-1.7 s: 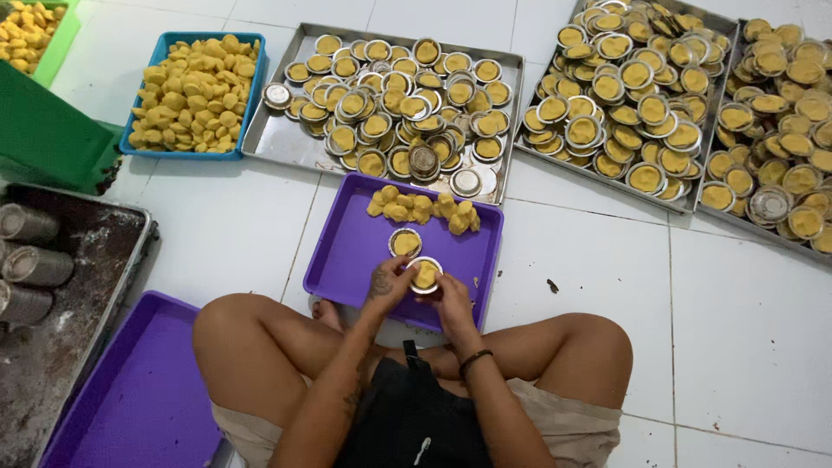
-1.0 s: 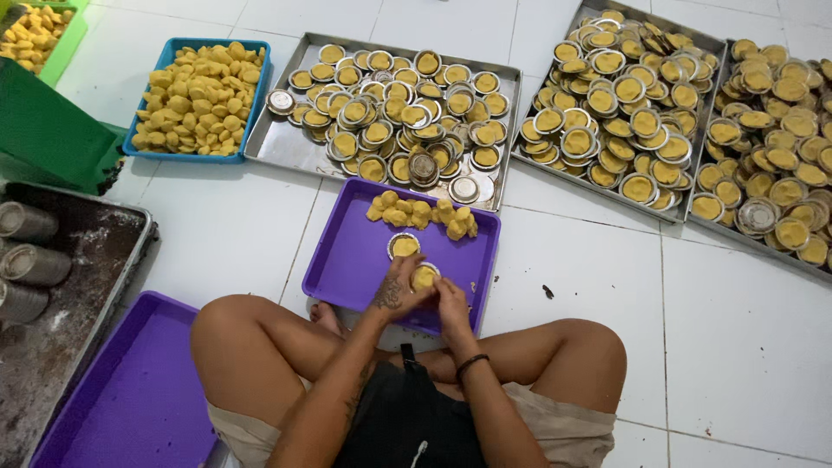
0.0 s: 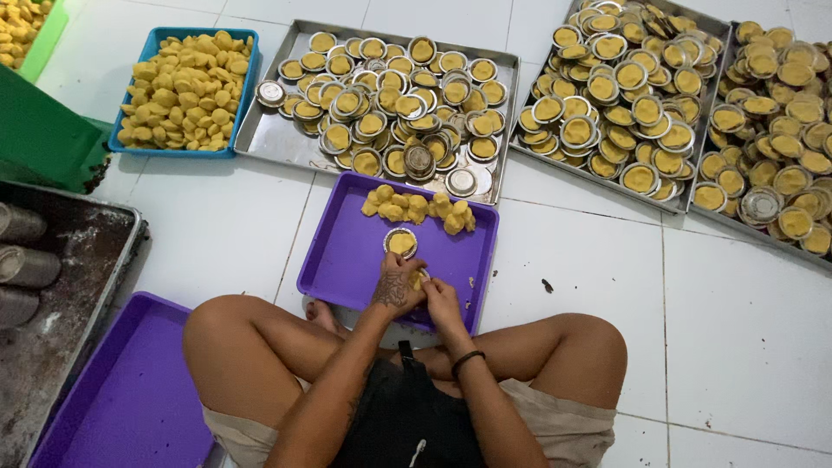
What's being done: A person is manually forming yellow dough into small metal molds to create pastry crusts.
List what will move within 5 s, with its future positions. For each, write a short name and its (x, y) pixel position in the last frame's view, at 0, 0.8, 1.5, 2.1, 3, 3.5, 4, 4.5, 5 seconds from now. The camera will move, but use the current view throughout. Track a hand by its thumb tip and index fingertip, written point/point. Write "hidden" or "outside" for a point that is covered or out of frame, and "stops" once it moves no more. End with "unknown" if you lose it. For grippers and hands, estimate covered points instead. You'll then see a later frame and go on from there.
small metal mold with dough: (419, 279) (417, 280) (414, 285) (409, 282) (414, 282) (405, 277) (406, 252) (403, 240) (390, 239)
small metal mold: hidden hidden hidden hidden hidden hidden (407, 291) (429, 274) (434, 277)
left hand: (427, 281)/(424, 265) (425, 281)/(422, 263) (425, 296)/(419, 263) (412, 286)/(407, 265) (416, 279)/(410, 269) (411, 262)/(404, 258) (405, 242)/(402, 245) (430, 270)/(429, 251) (408, 263)/(405, 239)
right hand: (423, 279)/(419, 290) (424, 279)/(421, 289) (427, 275)/(424, 280) (427, 276)/(422, 280) (419, 280)/(419, 279) (431, 269)/(425, 275) (418, 288)/(419, 285) (441, 271)/(437, 268) (438, 273)/(439, 271)

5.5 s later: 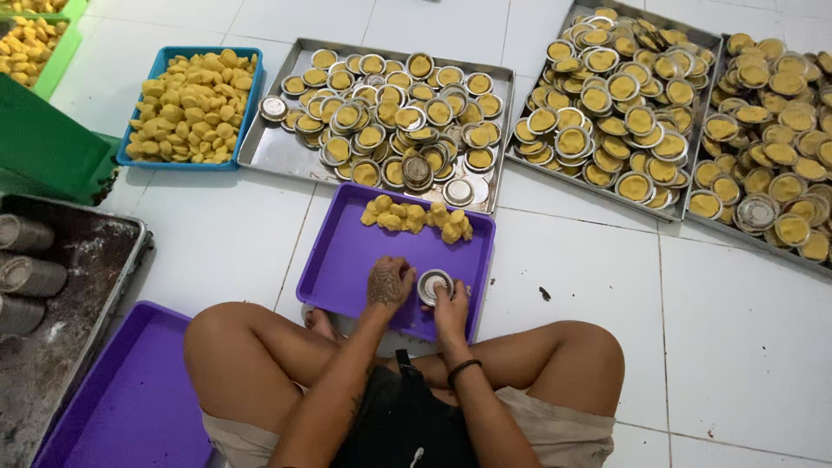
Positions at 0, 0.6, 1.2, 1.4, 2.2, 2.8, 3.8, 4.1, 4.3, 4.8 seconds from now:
small metal mold with dough: (390, 269) (397, 293) stops
small metal mold: (435, 287) (429, 292) (433, 296) (436, 298) (436, 354) (453, 327) (440, 314) (442, 319) (445, 322) (447, 325)
handful of yellow dough pieces: (408, 217) (406, 218) (410, 246) (408, 243) (393, 240) (390, 280) (413, 308) (412, 311) stops
left hand: (414, 269)/(409, 269) (424, 241)/(421, 209) (421, 258)/(420, 250) (417, 247)/(409, 229) (402, 243)/(388, 218) (387, 270)/(393, 266) (440, 311)/(432, 301) (443, 309)/(433, 303) (443, 308)/(440, 306) (446, 309)/(440, 309)
right hand: (436, 283)/(441, 282) (431, 286)/(434, 287) (437, 290)/(437, 297) (441, 292)/(439, 298) (439, 347)/(429, 343) (465, 329)/(455, 321) (439, 310)/(436, 304) (441, 315)/(441, 309) (437, 325)/(444, 310) (439, 333)/(444, 310)

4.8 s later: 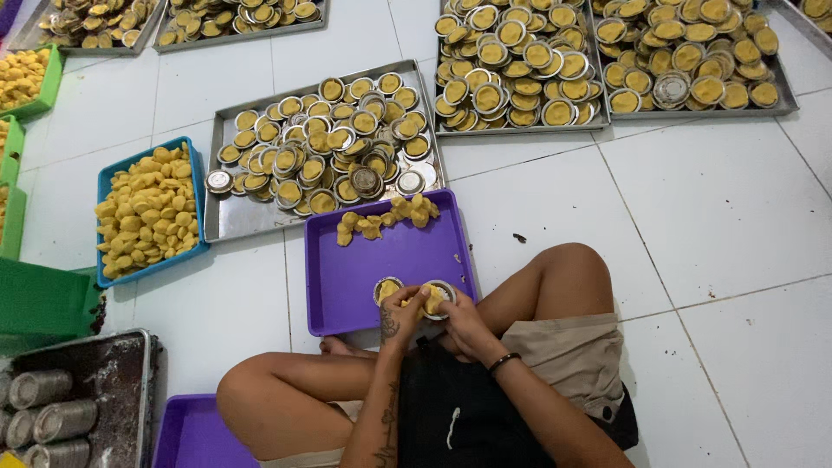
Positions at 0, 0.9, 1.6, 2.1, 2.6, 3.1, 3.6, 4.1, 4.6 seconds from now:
left hand: (429, 286)/(426, 289) (430, 287)/(429, 291) (429, 284)/(428, 291) (416, 279)/(418, 288) (402, 277)/(411, 286) (401, 278)/(409, 285) (405, 282)/(409, 291) stops

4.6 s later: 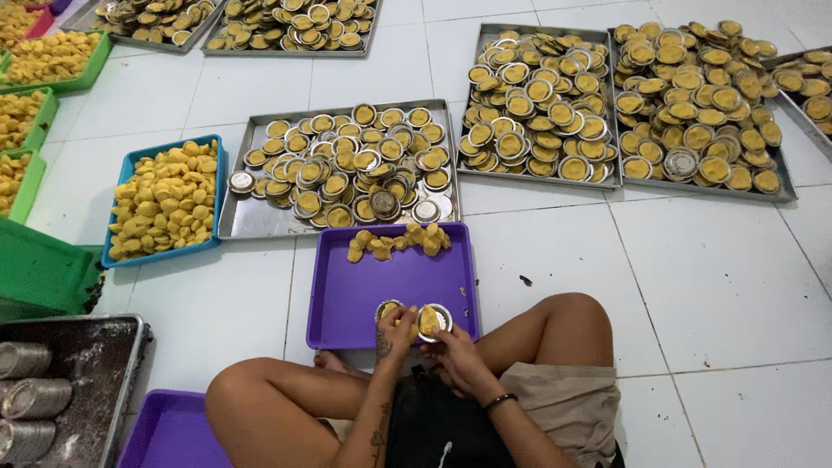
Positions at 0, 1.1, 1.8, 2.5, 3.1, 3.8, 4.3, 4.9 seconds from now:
handful of yellow dough pieces: (412, 331) (407, 323) (406, 323) (408, 323) (408, 324) (411, 325) (405, 321) (399, 317)

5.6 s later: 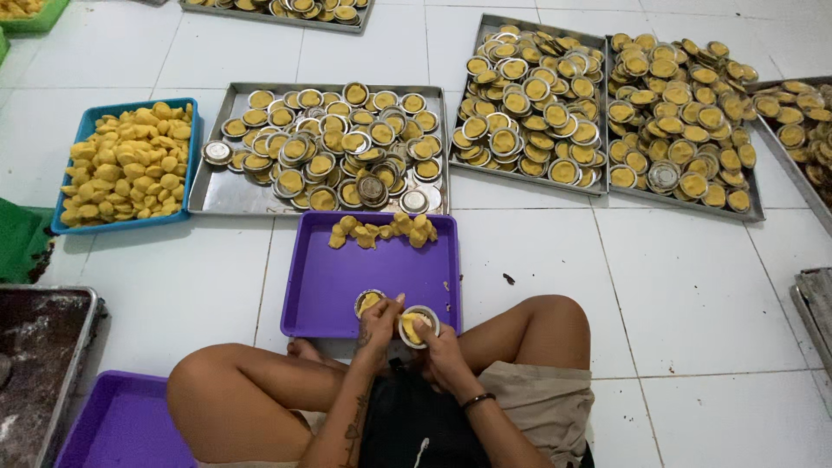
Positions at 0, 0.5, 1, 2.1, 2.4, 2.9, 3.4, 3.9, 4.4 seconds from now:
small metal mold: (419, 326) (419, 313) (409, 310) (401, 317) (402, 320) (405, 321) (401, 326) (412, 327) (412, 326)
left hand: (403, 296)/(400, 316) (413, 304)/(411, 308) (403, 301)/(402, 309) (401, 304)/(403, 313) (402, 308)/(402, 317) (404, 308)/(403, 321) (400, 314)/(399, 330) (410, 319)/(406, 336) (407, 319)/(403, 331)
right hand: (415, 320)/(409, 323) (431, 305)/(414, 309) (427, 316)/(410, 321) (407, 316)/(405, 330) (409, 320)/(403, 327) (419, 322)/(415, 326) stops

